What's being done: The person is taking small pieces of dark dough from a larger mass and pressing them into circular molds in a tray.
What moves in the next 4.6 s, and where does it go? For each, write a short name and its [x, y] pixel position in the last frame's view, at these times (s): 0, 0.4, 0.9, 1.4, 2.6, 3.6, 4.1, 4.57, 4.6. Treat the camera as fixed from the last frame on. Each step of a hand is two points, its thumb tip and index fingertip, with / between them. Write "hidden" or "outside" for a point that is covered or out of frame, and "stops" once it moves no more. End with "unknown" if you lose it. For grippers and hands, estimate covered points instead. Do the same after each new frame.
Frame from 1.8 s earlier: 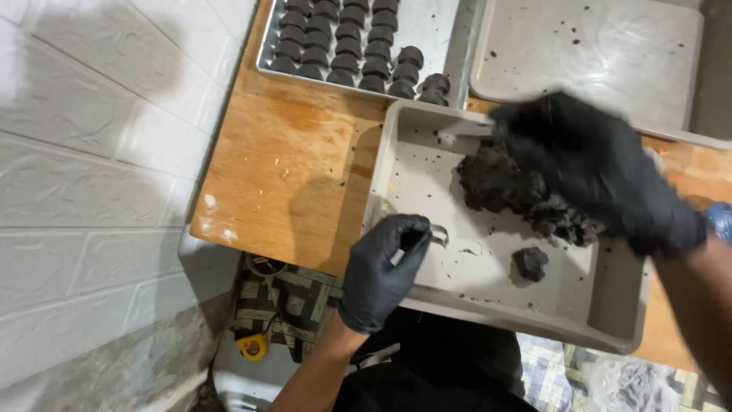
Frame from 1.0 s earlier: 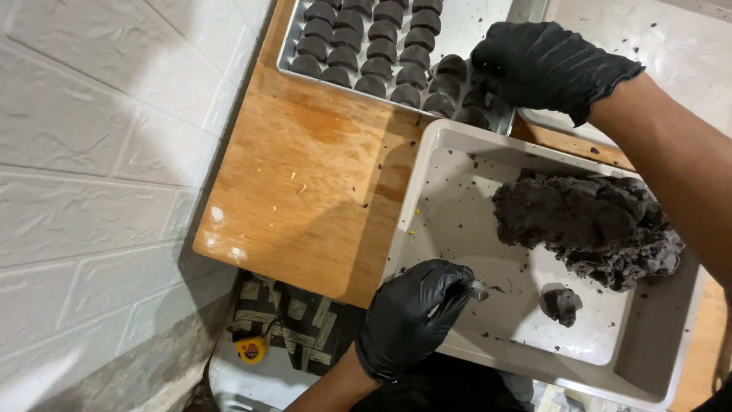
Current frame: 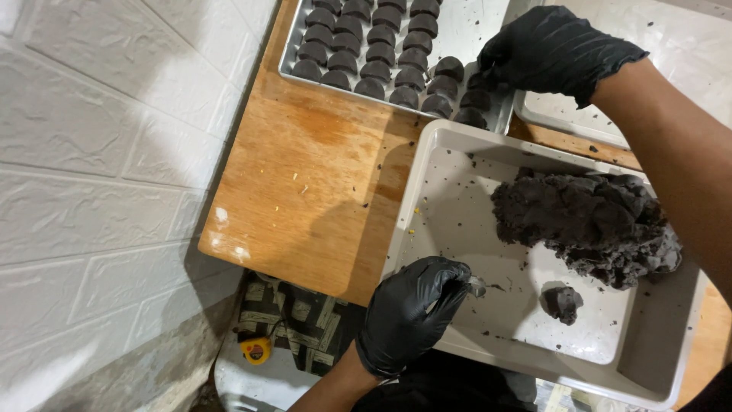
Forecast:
metal crescent cutter: [475, 286] [475, 285] [475, 286] [477, 293] [486, 303] [502, 292] [496, 290] hidden hidden
small dark dough lump: [562, 302] [562, 302] [562, 302] [562, 302] [562, 302] [581, 295] [519, 289] hidden hidden
left hand: [461, 283]/[467, 275] [462, 282]/[467, 273] [464, 284]/[465, 273] [464, 291]/[467, 278] [478, 298]/[479, 296] [503, 300]/[506, 273] [505, 296]/[499, 283] [501, 297]/[499, 271] [500, 298]/[502, 267]
right hand: [493, 72]/[487, 62] [487, 76]/[488, 66] [486, 59]/[491, 54] [477, 57]/[502, 56] [583, 103]/[579, 59] [586, 326]/[595, 298] [525, 299]/[521, 277] [507, 299]/[508, 295] [508, 297]/[507, 295]

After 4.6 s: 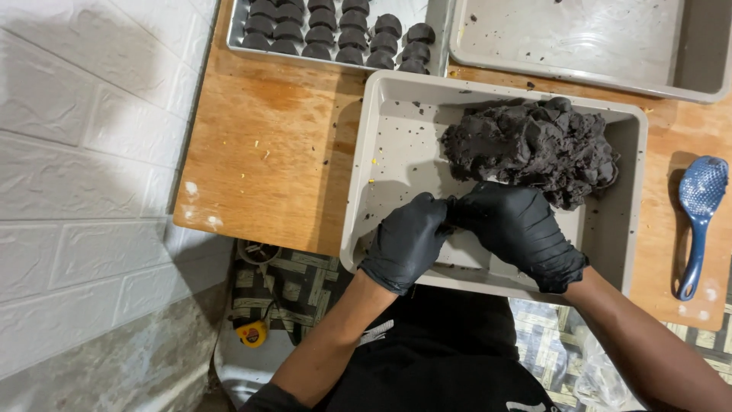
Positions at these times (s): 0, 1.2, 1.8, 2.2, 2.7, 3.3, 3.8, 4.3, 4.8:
left hand: [453, 226]/[451, 195] [459, 224]/[451, 220] [452, 214]/[445, 223] [465, 244]/[449, 215] [462, 260]/[448, 227] [462, 266]/[442, 227] [467, 269]/[436, 216] [453, 239]/[454, 196] [465, 228]/[454, 224]
right hand: [456, 219]/[455, 217] [477, 235]/[475, 218] [474, 238]/[465, 233] [477, 243]/[470, 232] [455, 233]/[458, 217] [466, 246]/[464, 230] [459, 250]/[450, 225] [462, 237]/[465, 206] [490, 230]/[487, 219]

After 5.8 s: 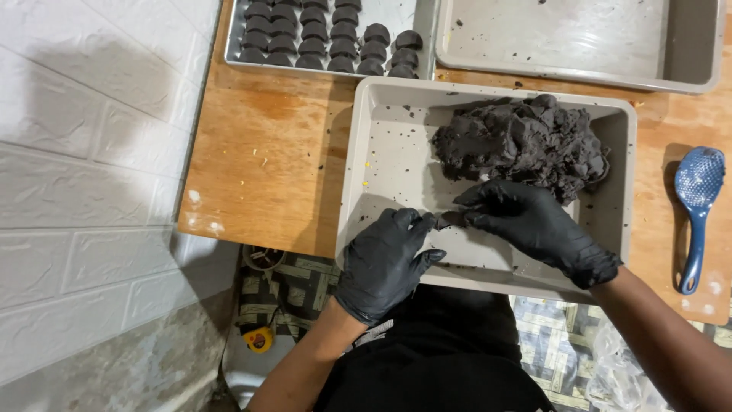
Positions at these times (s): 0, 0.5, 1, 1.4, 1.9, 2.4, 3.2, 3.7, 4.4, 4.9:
metal crescent cutter: [441, 221] [428, 222] [444, 216] [436, 218] [442, 217] [434, 224] [434, 237] [430, 233] [424, 236] [432, 229]
crescent-shaped dark dough piece: [448, 219] [431, 222] [448, 217] [447, 217] [447, 217] [437, 223] hidden hidden hidden hidden
left hand: [444, 253]/[436, 217] [438, 248]/[428, 219] [439, 248]/[433, 203] [461, 263]/[438, 210] [453, 263]/[432, 212] [457, 278]/[434, 223] [459, 287]/[424, 243] [459, 284]/[424, 246] [458, 286]/[424, 236] [448, 282]/[428, 228]
right hand: [472, 223]/[468, 198] [429, 222]/[424, 217] [480, 216]/[471, 197] [462, 226]/[448, 207] [461, 239]/[459, 234] [451, 238]/[435, 218] [450, 238]/[429, 205] [434, 246]/[431, 225] [426, 242]/[414, 219] [456, 248]/[434, 218]

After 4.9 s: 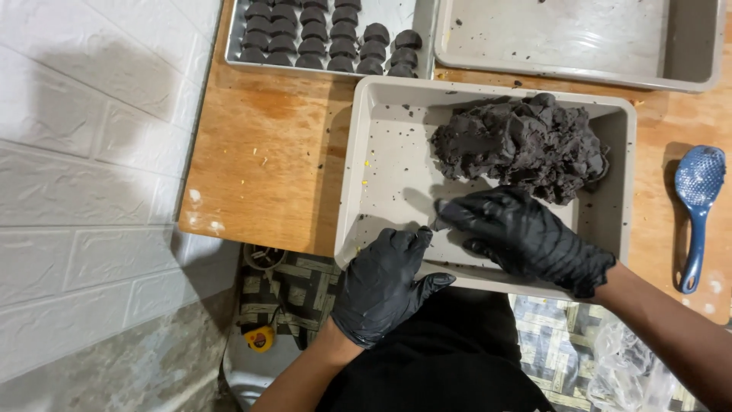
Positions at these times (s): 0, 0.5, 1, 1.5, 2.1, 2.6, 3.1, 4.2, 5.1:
metal crescent cutter: [432, 227] [443, 221] [431, 228] [431, 226] [433, 225] [435, 223] [448, 217] [450, 216] [419, 184]
left hand: [448, 279]/[429, 225] [450, 276]/[436, 213] [416, 256]/[429, 227] [437, 265]/[431, 228] [453, 278]/[430, 239] [439, 247]/[427, 208] [447, 233]/[439, 217] [457, 227]/[452, 217] [408, 189]/[405, 176]
right hand: [457, 245]/[435, 215] [461, 239]/[450, 211] [444, 240]/[429, 209] [455, 250]/[436, 211] [450, 255]/[430, 220] [463, 255]/[449, 218] [459, 236]/[454, 213] [458, 236]/[457, 225] [448, 230]/[442, 207]

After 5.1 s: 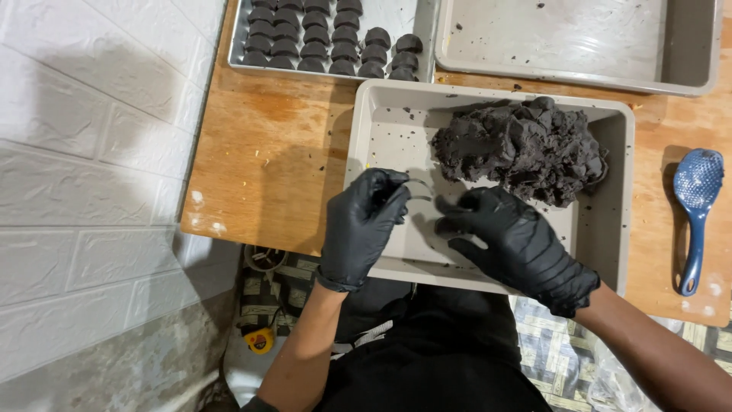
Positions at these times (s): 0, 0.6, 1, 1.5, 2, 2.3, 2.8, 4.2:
metal crescent cutter: [416, 189] [404, 191] [404, 195] [427, 231] [424, 228] [423, 227] [423, 222] [430, 210]
crescent-shaped dark dough piece: [444, 225] [437, 210] [448, 172] [393, 9] [377, 19] stops
left hand: [406, 194]/[402, 181] [392, 192]/[390, 181] [393, 197]/[393, 184] [417, 228]/[424, 209] [409, 225]/[421, 205] [407, 222]/[416, 206] [415, 221]/[413, 215] [427, 220]/[418, 190]
right hand: [446, 235]/[439, 212] [452, 232]/[439, 215] [451, 181]/[440, 159] [391, 10]/[384, 1] [367, 16]/[360, 7] [372, 17]/[360, 10] unknown

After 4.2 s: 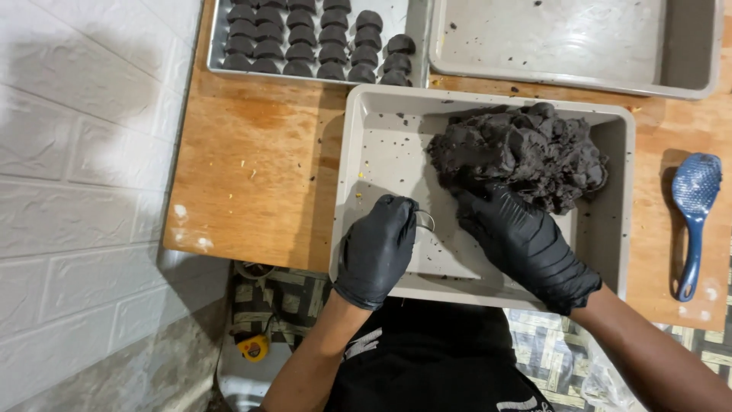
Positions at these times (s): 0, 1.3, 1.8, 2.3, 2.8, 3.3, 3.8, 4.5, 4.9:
metal crescent cutter: [422, 220] [437, 215] [437, 217] [437, 220] [438, 224] [438, 224] [439, 223] [423, 227] [435, 223]
small molded dark dough piece: hidden hidden hidden [441, 220] [442, 225] [440, 224] [441, 223] [425, 226] [439, 223]
left hand: [419, 230]/[409, 198] [435, 234]/[424, 205] [442, 233]/[431, 218] [434, 229]/[433, 210] [442, 244]/[431, 228] [439, 234]/[426, 238] [401, 231]/[412, 239] [425, 235]/[417, 217] [434, 239]/[424, 220]
right hand: [459, 217]/[450, 195] [449, 219]/[439, 199] [434, 223]/[431, 216] [465, 218]/[457, 200] [457, 234]/[452, 210] [454, 245]/[460, 242] [472, 231]/[457, 205] [418, 230]/[414, 220] [447, 224]/[444, 209]

